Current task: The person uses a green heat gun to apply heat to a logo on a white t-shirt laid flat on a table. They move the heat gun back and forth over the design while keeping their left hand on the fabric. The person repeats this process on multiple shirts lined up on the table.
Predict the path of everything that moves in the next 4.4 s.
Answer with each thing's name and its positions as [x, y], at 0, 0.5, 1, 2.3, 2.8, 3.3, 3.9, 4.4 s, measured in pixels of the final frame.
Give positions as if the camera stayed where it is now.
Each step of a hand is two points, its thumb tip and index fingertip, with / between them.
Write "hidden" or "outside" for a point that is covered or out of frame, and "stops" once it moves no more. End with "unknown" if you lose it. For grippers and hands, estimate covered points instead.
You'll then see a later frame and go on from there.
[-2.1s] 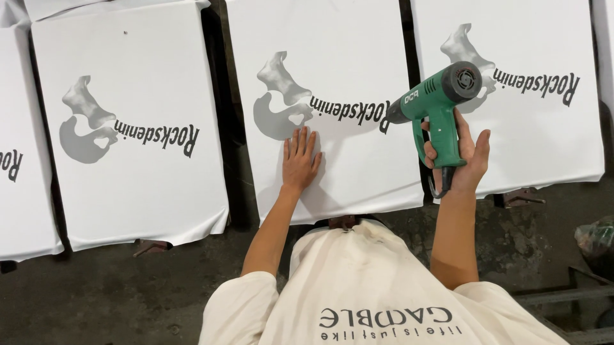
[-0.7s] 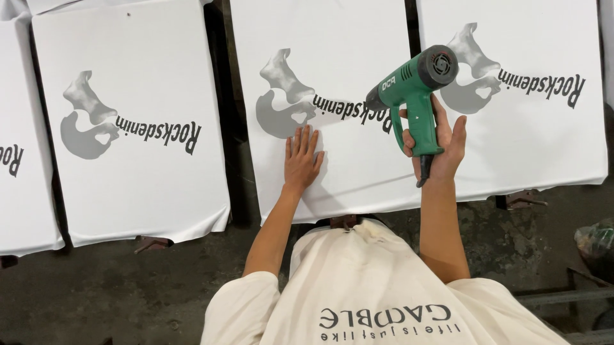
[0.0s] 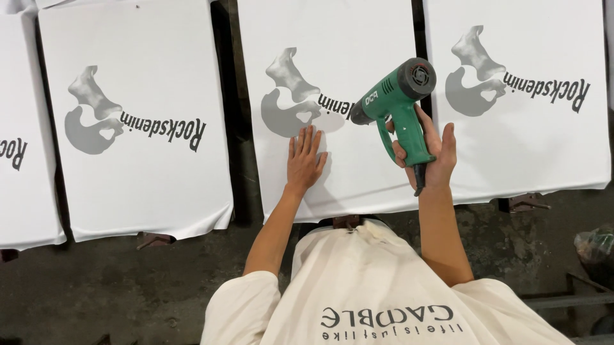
green heat gun: [398, 102] [369, 89] [387, 87] [316, 202] [158, 185] [131, 150] [126, 150] [121, 136]
left hand: [327, 153]/[321, 131] [317, 155]/[307, 134] [314, 162]/[305, 141] [254, 186]/[240, 166] [148, 190]/[136, 171] [143, 179]/[133, 158] [141, 179]/[131, 158] [132, 176]/[127, 153]
right hand: [454, 124]/[409, 103] [422, 110]/[381, 91] [437, 116]/[399, 89] [347, 251]/[336, 204] [173, 224]/[181, 185] [149, 186]/[153, 151] [137, 186]/[149, 152] [130, 171]/[144, 139]

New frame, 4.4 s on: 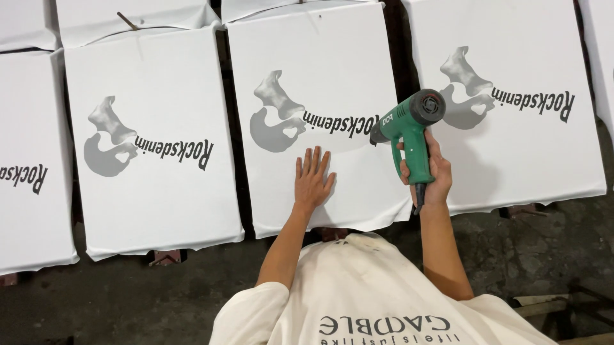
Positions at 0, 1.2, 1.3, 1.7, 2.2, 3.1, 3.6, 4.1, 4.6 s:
green heat gun: [410, 125] [419, 101] [420, 105] [417, 121] [414, 131] [403, 101] [408, 115] [397, 115] [388, 99]
left hand: [335, 174]/[329, 152] [335, 173]/[328, 151] [334, 173]/[328, 152] [334, 173]/[328, 152] [333, 174]/[328, 153] [330, 171]/[325, 152] [322, 171]/[324, 154] [326, 172]/[322, 154] [331, 172]/[324, 152]
right hand: [440, 154]/[422, 128] [448, 125]/[433, 104] [450, 129]/[434, 109] [451, 146]/[430, 124] [452, 159]/[429, 136] [438, 126]/[417, 104] [442, 140]/[421, 118] [436, 138]/[411, 118] [422, 121]/[402, 100]

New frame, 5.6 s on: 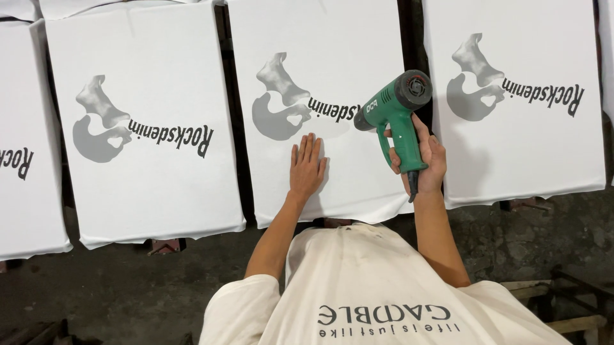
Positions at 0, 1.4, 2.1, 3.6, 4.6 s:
green heat gun: [394, 110] [374, 91] [371, 102] [338, 83] [326, 82]
left hand: [325, 159]/[319, 139] [317, 155]/[310, 137] [310, 159]/[303, 141] [293, 144]/[282, 125] [289, 142]/[279, 124]
right hand: [436, 136]/[409, 112] [413, 113]/[389, 93] [407, 125]/[384, 103] [376, 100]/[352, 82] [367, 98]/[340, 80]

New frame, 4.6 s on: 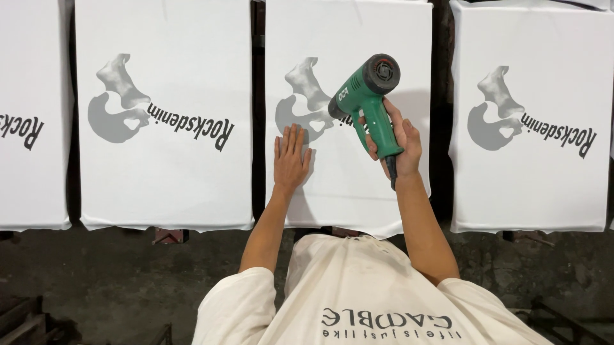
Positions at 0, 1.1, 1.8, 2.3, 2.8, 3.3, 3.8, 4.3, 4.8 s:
green heat gun: [367, 98] [378, 91] [388, 110] [381, 91] [396, 107] [408, 110] [423, 120] [438, 115] [455, 120]
left hand: [311, 149]/[303, 129] [316, 151]/[302, 128] [314, 151]/[302, 130] [316, 151]/[303, 130] [315, 152]/[304, 130] [314, 151]/[303, 130] [315, 152]/[303, 131] [336, 158]/[327, 135] [369, 164]/[365, 140]
right hand: [409, 120]/[380, 98] [415, 113]/[389, 91] [429, 133]/[400, 110] [416, 116]/[393, 93] [438, 133]/[409, 107] [451, 139]/[421, 112] [465, 149]/[436, 122] [478, 144]/[449, 118] [503, 150]/[467, 124]

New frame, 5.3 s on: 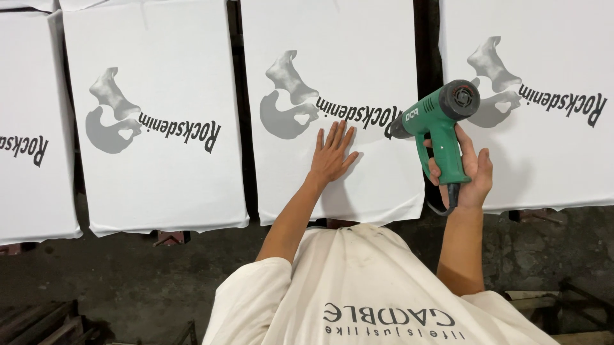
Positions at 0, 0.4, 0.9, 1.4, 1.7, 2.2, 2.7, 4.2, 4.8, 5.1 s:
green heat gun: [436, 121] [439, 132] [450, 106] [433, 98] [406, 111] [371, 108] [384, 102] [579, 334] outside outside
left hand: [357, 152]/[353, 128] [362, 155]/[357, 130] [362, 160]/[360, 136] [352, 163]/[350, 140] [338, 164]/[335, 143] [330, 160]/[323, 140] [332, 160]/[325, 141] [474, 248]/[486, 230] [593, 306]/[610, 297] outside
right hand: [489, 149]/[452, 124] [491, 160]/[455, 135] [496, 135]/[464, 111] [477, 127]/[447, 101] [455, 139]/[422, 114] [423, 132]/[386, 111] [413, 135]/[400, 103] outside/[548, 338] outside outside

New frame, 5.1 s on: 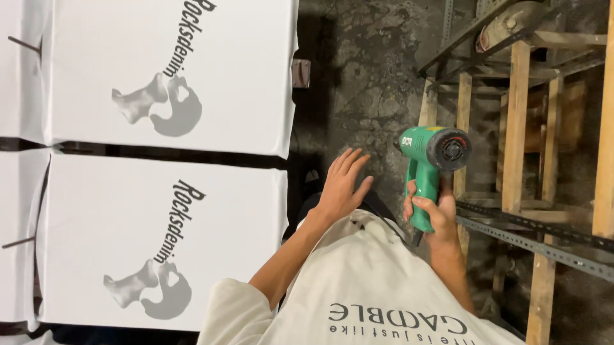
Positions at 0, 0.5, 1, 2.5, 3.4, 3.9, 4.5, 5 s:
green heat gun: [429, 158] outside outside outside outside outside [352, 47] [341, 215]
black power cord: hidden hidden hidden outside outside outside outside [335, 154]
left hand: [371, 179]/[369, 156] outside outside outside outside outside [404, 8]/[399, 12] [374, 174]/[368, 174]
right hand: [412, 194]/[423, 177] outside outside outside outside outside [369, 20]/[367, 30] [362, 177]/[354, 178]

